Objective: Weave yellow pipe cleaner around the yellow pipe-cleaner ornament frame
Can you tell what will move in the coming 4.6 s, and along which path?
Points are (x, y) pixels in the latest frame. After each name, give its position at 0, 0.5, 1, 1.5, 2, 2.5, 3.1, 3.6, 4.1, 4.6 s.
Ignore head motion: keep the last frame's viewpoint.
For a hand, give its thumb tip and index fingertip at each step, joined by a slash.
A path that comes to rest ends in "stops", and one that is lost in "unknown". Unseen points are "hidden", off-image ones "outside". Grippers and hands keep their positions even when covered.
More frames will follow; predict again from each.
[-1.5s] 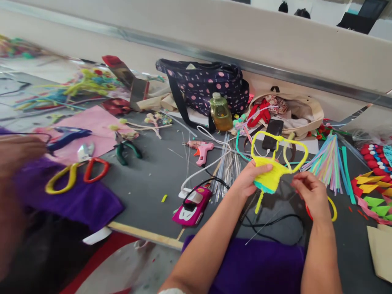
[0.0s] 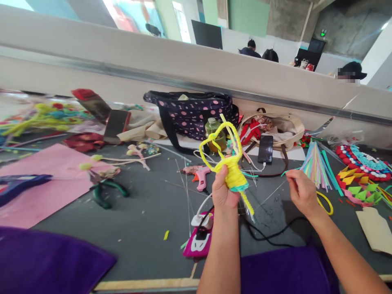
yellow pipe-cleaner ornament: (229, 167) (230, 166) (232, 168) (259, 171) (276, 178) (275, 180) (279, 177) stops
thin silver wire: (273, 192) (270, 182) (252, 185) hidden hidden hidden hidden hidden hidden hidden
left hand: (226, 164)/(224, 160) (225, 163)/(224, 159) (229, 163)/(227, 159) (263, 167)/(261, 163) (281, 175)/(279, 171) (281, 177)/(282, 166) (281, 173)/(280, 167) (281, 173)/(278, 168) stops
right hand: (290, 181)/(284, 178) (279, 187)/(275, 187) (260, 194)/(255, 192) (277, 177)/(274, 175) (293, 171)/(292, 174) stops

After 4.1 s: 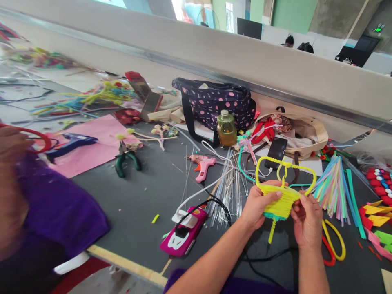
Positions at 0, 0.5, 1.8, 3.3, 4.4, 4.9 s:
yellow pipe-cleaner ornament: (281, 198) (281, 198) (282, 202) (286, 205) (289, 207) (286, 209)
left hand: (283, 194)/(283, 186) (281, 192)/(280, 185) (283, 196)/(277, 192) (279, 188)/(273, 190) (283, 192)/(280, 191) (283, 191)/(281, 190)
right hand: (301, 196)/(299, 195) (299, 195)/(299, 198) (294, 196)/(294, 194) (298, 194)/(298, 195) (297, 195)/(296, 199) (292, 197)/(292, 199)

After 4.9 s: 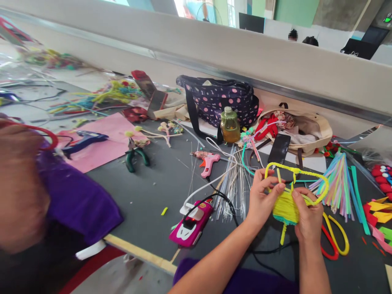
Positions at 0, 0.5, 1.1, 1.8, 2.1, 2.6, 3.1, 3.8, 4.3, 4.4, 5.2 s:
yellow pipe-cleaner ornament: (289, 203) (289, 201) (289, 203) (291, 201) (290, 200) (290, 199) (286, 190) (289, 192) (286, 196) (287, 196) (290, 199)
left hand: (285, 185)/(284, 184) (280, 185)/(278, 184) (281, 186)/(284, 187) (277, 182)/(275, 186) (277, 181)/(276, 186) (278, 181)/(276, 185) (269, 174)/(266, 177) (272, 176)/(268, 179) (273, 176)/(269, 180) (273, 176)/(269, 180) (276, 179)/(274, 181)
right hand: (295, 192)/(295, 194) (305, 190)/(297, 193) (293, 192)/(293, 193) (300, 190)/(300, 193) (300, 189)/(299, 193) (301, 189)/(300, 193) (305, 188)/(300, 186) (308, 189)/(302, 185) (299, 190)/(298, 189) stops

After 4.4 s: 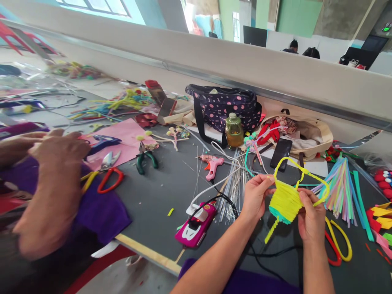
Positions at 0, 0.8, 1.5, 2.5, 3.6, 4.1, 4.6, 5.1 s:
yellow pipe-cleaner ornament: (288, 198) (292, 201) (290, 203) (290, 203) (291, 206) stops
right hand: (301, 192)/(300, 191) (299, 192)/(300, 193) (299, 193)/(297, 196) (291, 201)/(290, 201) (297, 197)/(297, 199) stops

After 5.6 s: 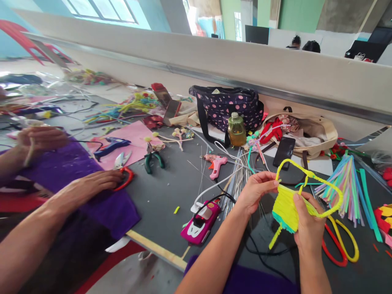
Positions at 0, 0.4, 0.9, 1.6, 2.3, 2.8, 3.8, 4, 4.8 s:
yellow pipe-cleaner ornament: (291, 205) (292, 206) (291, 205) (289, 205) (293, 206) (291, 205) (293, 194) (293, 195) (293, 199)
left hand: (280, 183)/(279, 179) (280, 184)/(277, 181) (280, 186)/(280, 179) (283, 184)/(278, 180) (280, 185)/(280, 181) (277, 181)/(280, 180) (286, 183)/(287, 183) (285, 185)/(285, 184) (285, 186)/(291, 186)
right hand: (297, 195)/(297, 197) (299, 193)/(299, 197) (299, 193)/(297, 198) (296, 197)/(296, 197) (302, 193)/(300, 198) (299, 193)/(298, 198) (314, 189)/(308, 185) (312, 190)/(307, 189) (313, 193)/(302, 190)

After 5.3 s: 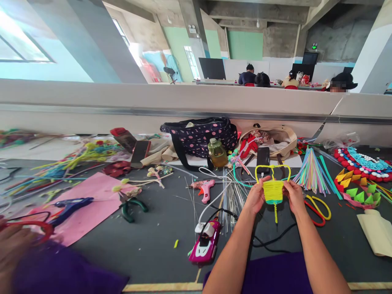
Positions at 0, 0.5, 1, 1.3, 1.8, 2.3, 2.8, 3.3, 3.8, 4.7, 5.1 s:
yellow pipe-cleaner ornament: (273, 189) (269, 182) (272, 178) (265, 174) (262, 174) (264, 180) (265, 185) (264, 187) (266, 185) (261, 179) (260, 179)
left hand: (264, 179)/(270, 178) (265, 182)/(269, 180) (270, 185)/(271, 179) (265, 182)/(265, 177) (259, 177)/(262, 175) (262, 178)/(265, 177) (263, 180)/(266, 180) (263, 179)/(263, 182) (258, 176)/(266, 177) (251, 173)/(265, 171) (250, 173)/(264, 171)
right hand: (285, 182)/(284, 186) (275, 187)/(275, 186) (277, 184)/(278, 183) (275, 185)/(274, 187) (264, 196)/(265, 198) (269, 177)/(270, 176) (269, 179)/(269, 179) (269, 180)/(270, 182) (275, 177)/(273, 180) (262, 187)/(266, 170) (258, 190)/(263, 172)

